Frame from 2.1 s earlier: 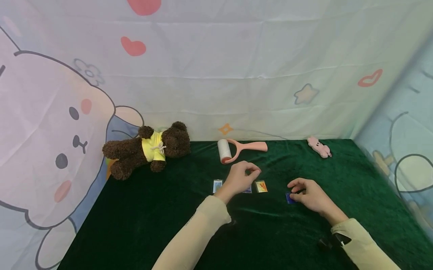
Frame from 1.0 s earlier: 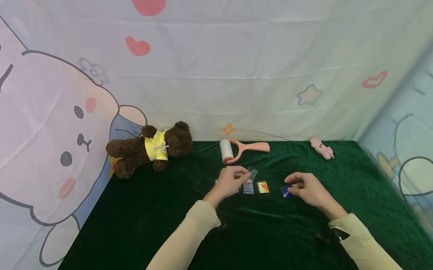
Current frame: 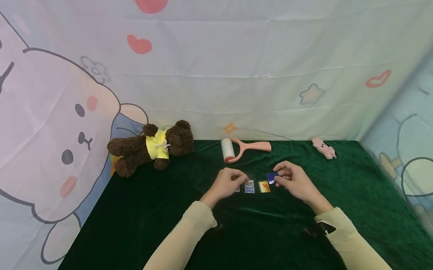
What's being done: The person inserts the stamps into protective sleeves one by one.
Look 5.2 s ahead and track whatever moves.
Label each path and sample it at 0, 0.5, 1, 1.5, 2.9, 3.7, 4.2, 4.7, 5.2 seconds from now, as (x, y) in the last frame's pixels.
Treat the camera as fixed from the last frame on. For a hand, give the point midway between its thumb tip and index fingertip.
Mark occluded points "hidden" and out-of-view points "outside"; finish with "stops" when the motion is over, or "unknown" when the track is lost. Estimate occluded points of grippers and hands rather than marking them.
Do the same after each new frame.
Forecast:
dark blue stamp: (272, 178) (266, 176) (264, 173) stops
right hand: (269, 171) (264, 171) (263, 170) stops

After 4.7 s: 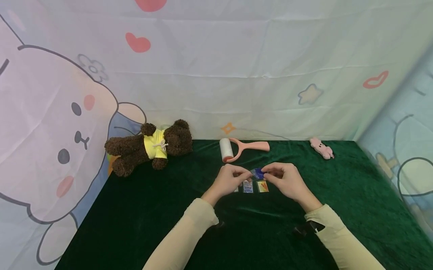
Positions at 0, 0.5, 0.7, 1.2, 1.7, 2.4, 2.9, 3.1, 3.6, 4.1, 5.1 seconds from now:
left hand: (247, 172) (247, 172) (248, 171) (249, 171) (249, 171) (250, 171) (251, 170) (252, 173) (251, 174) (250, 174) (257, 177)

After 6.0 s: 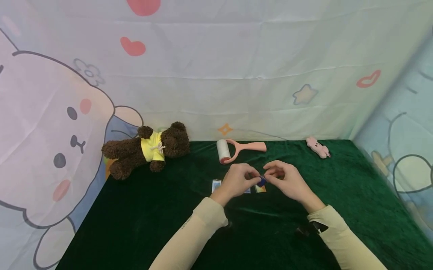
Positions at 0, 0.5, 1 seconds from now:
dark blue stamp: (261, 181) (271, 182) (275, 185)
clear plastic stamp sleeve: (260, 181) (270, 182) (275, 184)
left hand: (256, 175) (263, 177) (267, 180)
right hand: (260, 169) (272, 162) (276, 163)

